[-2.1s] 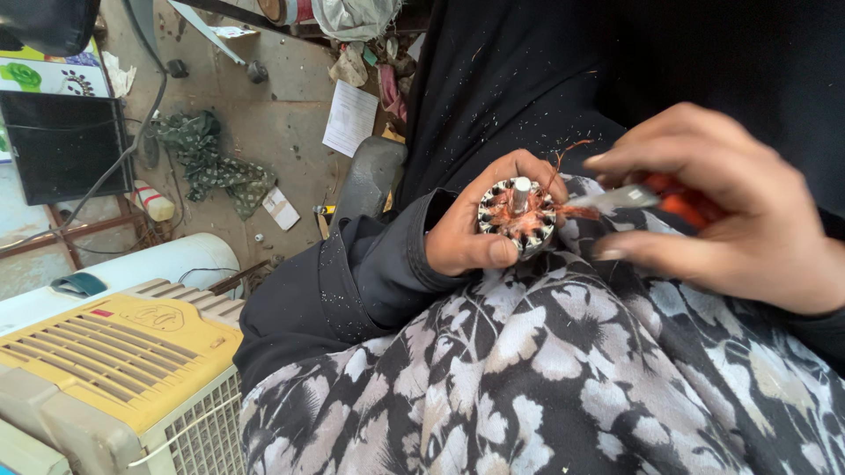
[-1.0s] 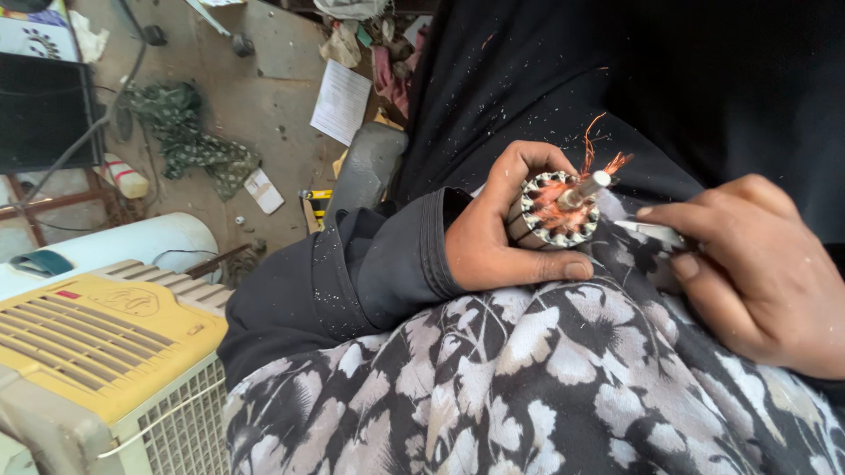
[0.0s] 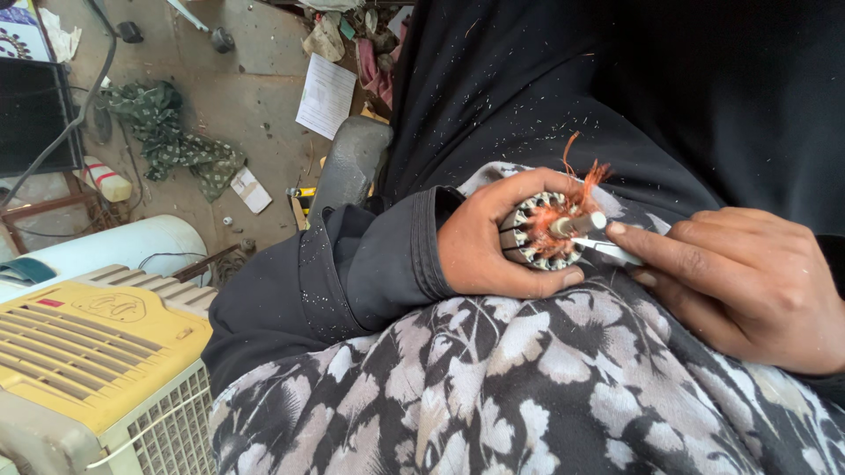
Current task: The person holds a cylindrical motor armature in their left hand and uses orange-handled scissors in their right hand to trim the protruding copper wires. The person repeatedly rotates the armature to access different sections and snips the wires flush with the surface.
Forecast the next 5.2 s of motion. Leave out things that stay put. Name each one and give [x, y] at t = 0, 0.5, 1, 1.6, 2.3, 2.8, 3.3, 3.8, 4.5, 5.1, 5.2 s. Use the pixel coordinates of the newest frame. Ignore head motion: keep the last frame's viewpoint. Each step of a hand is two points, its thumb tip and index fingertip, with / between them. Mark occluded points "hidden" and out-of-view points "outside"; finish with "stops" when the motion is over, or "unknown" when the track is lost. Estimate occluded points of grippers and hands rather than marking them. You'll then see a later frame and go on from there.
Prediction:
cylindrical motor armature with copper windings: [544, 231] [544, 230] [543, 220] [542, 221] [532, 215] [536, 220] [540, 219] [543, 216] [544, 222] [544, 219] [537, 225]
orange-handled scissors: [626, 256] [622, 260] [613, 247] [609, 246] [624, 248] [616, 247] [615, 245] [629, 240] [623, 246] [639, 249] [627, 252]
left hand: [570, 285]/[587, 209] [568, 282]/[585, 212] [575, 265]/[579, 194] [575, 264]/[577, 192] [563, 263]/[569, 182] [567, 269]/[571, 188] [568, 265]/[569, 191] [573, 264]/[565, 183] [573, 272]/[579, 189] [571, 275]/[572, 201] [568, 278]/[577, 195]
right hand: [652, 283]/[619, 227] [649, 288]/[616, 234] [622, 270]/[610, 231] [623, 271]/[617, 244] [631, 273]/[626, 243] [626, 269]/[629, 240] [618, 272]/[621, 241] [639, 272]/[645, 241] [621, 267]/[629, 236] [637, 272]/[649, 245] [628, 276]/[639, 248]

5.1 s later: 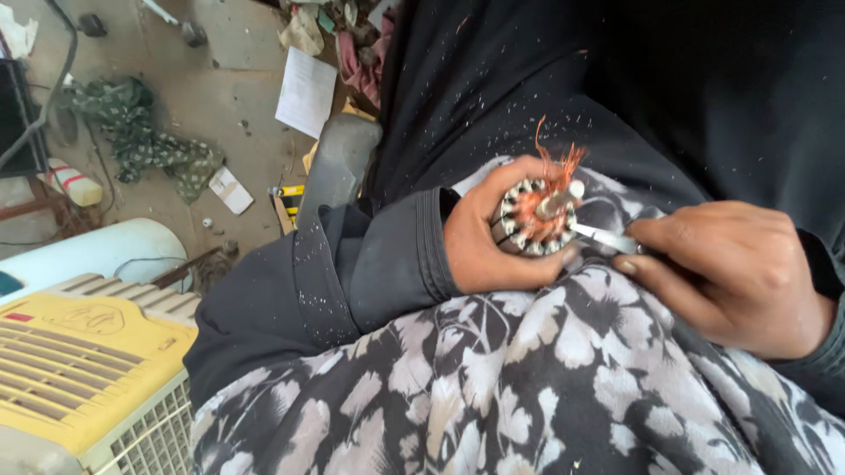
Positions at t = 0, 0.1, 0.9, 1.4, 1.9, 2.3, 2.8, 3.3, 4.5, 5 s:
cylindrical motor armature with copper windings: [535, 216] [528, 221] [555, 244] [518, 205] [467, 155] outside outside outside outside outside
orange-handled scissors: [626, 244] [611, 248] [611, 234] [687, 245] [675, 224] outside hidden hidden hidden hidden
left hand: [562, 269]/[561, 197] [560, 272]/[565, 191] [571, 300]/[597, 226] [557, 259]/[551, 186] [529, 206]/[492, 109] [539, 51]/outside outside outside outside outside
right hand: [625, 265]/[636, 238] [616, 269]/[626, 242] [592, 265]/[593, 240] [671, 313]/[670, 207] [658, 234]/[641, 196] [801, 99]/outside outside outside outside unknown

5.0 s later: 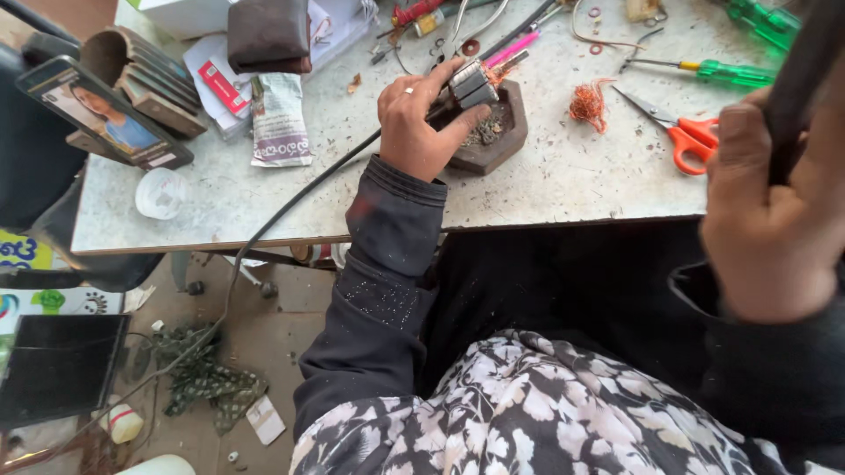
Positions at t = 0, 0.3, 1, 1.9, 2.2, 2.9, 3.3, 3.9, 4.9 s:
cylindrical motor armature with copper windings: [471, 87] [467, 86] [468, 94] [476, 134] [524, 228] [541, 288] [536, 299] [540, 309] [561, 308]
orange-handled scissors: [676, 132] [676, 132] [676, 132] [676, 132] [663, 158] [649, 211] [669, 271] [614, 414] [569, 394]
dark-handled hammer: hidden [647, 76] [561, 107] [701, 33] [688, 72] [652, 178] stops
left hand: [485, 111]/[458, 62] [483, 111]/[455, 62] [486, 115]/[455, 64] [495, 172]/[451, 111] [547, 267]/[518, 196] [574, 331]/[538, 258] [576, 336]/[534, 269] [578, 351]/[559, 282] [597, 340]/[572, 283]
right hand: [681, 139]/[707, 70] [625, 178]/[618, 132] [606, 170]/[605, 123] [726, 75]/[726, 42] [686, 183]/[706, 152] [704, 192]/[694, 160] [702, 217]/[705, 177] [652, 426]/[620, 361] [607, 363]/[598, 305]

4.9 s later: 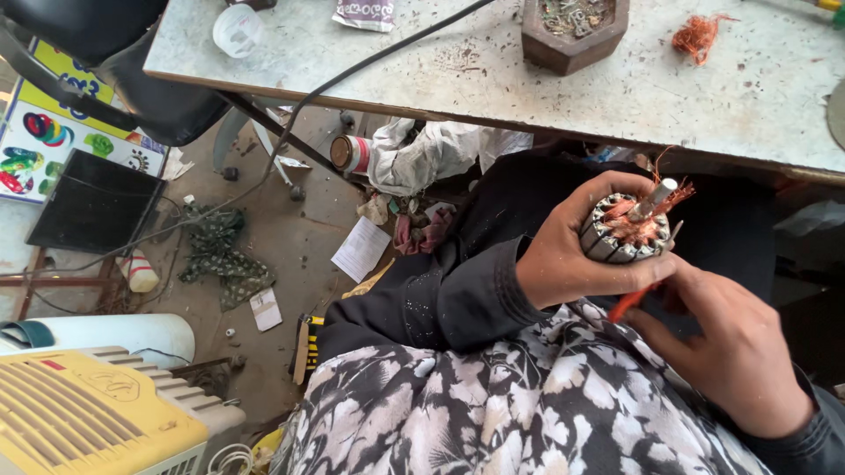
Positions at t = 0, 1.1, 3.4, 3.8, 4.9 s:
cylindrical motor armature with copper windings: [625, 228] [610, 216] hidden outside [542, 267]
orange-handled scissors: [651, 273] [693, 274] [784, 223] [784, 216] [599, 289]
left hand: [655, 271]/[650, 203] [649, 258]/[638, 188] unknown
right hand: [637, 316]/[652, 252] [669, 286]/[676, 237] [774, 234]/[784, 230] [768, 226]/[776, 220] [629, 315]/[600, 270]

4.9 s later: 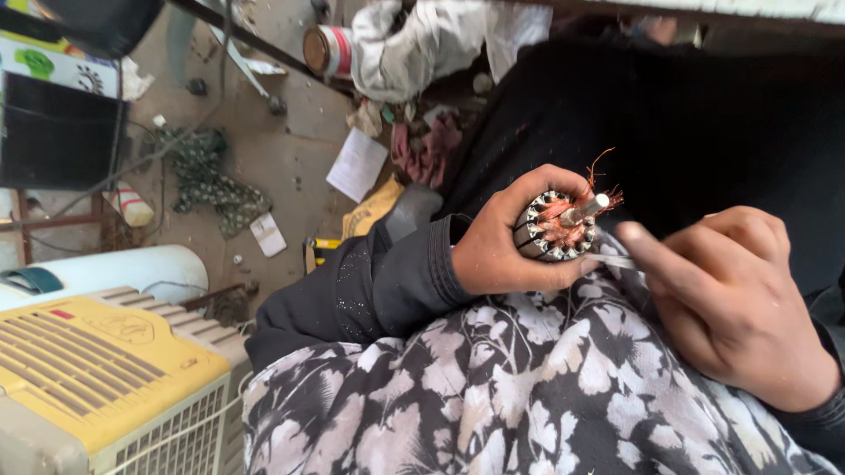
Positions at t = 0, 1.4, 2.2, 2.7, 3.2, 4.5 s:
cylindrical motor armature with copper windings: [556, 226] [598, 272] [579, 254] [596, 275] [576, 260] [551, 232]
orange-handled scissors: [631, 264] [664, 274] [632, 287] [714, 317] [659, 310] [670, 280]
left hand: [585, 270]/[581, 208] [609, 313]/[626, 247] [605, 295]/[613, 231] [609, 311]/[627, 249] [605, 296]/[611, 231] [585, 276]/[576, 219]
right hand: [660, 283]/[631, 231] [671, 317]/[667, 263] [667, 339]/[647, 285] [688, 325]/[723, 294] [656, 333]/[678, 307] [654, 298]/[675, 266]

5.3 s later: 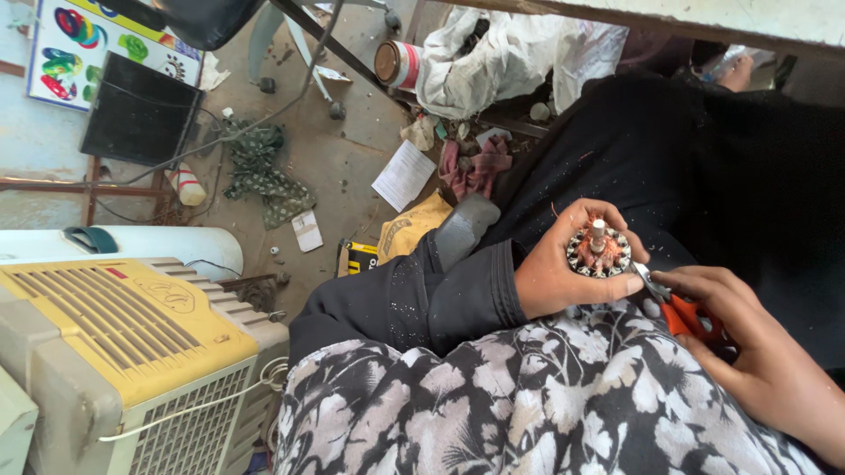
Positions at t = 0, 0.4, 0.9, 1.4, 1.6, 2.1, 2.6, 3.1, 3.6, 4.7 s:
cylindrical motor armature with copper windings: [598, 251] [593, 252] [594, 247] [595, 235] [595, 238] [606, 251] [599, 250] [606, 254] [608, 272] [617, 235]
orange-handled scissors: [663, 297] [659, 293] [670, 279] [673, 280] [662, 280] [657, 292] [660, 294] [657, 295] [653, 295] [661, 284]
left hand: [631, 287]/[618, 232] [629, 284]/[616, 241] [632, 279]/[618, 227] [637, 265]/[614, 203] [634, 267]/[619, 205] [615, 283]/[639, 178] [611, 269]/[615, 150] [615, 281]/[617, 154] [619, 303]/[624, 168] [631, 265]/[624, 154]
right hand: [684, 339]/[668, 282] [671, 332]/[685, 280] [682, 322]/[681, 270] [675, 337]/[697, 268] [668, 336]/[687, 269] [665, 347]/[677, 274] [671, 342]/[673, 278] [661, 346]/[675, 269] [673, 334]/[671, 268] [658, 345]/[676, 261]

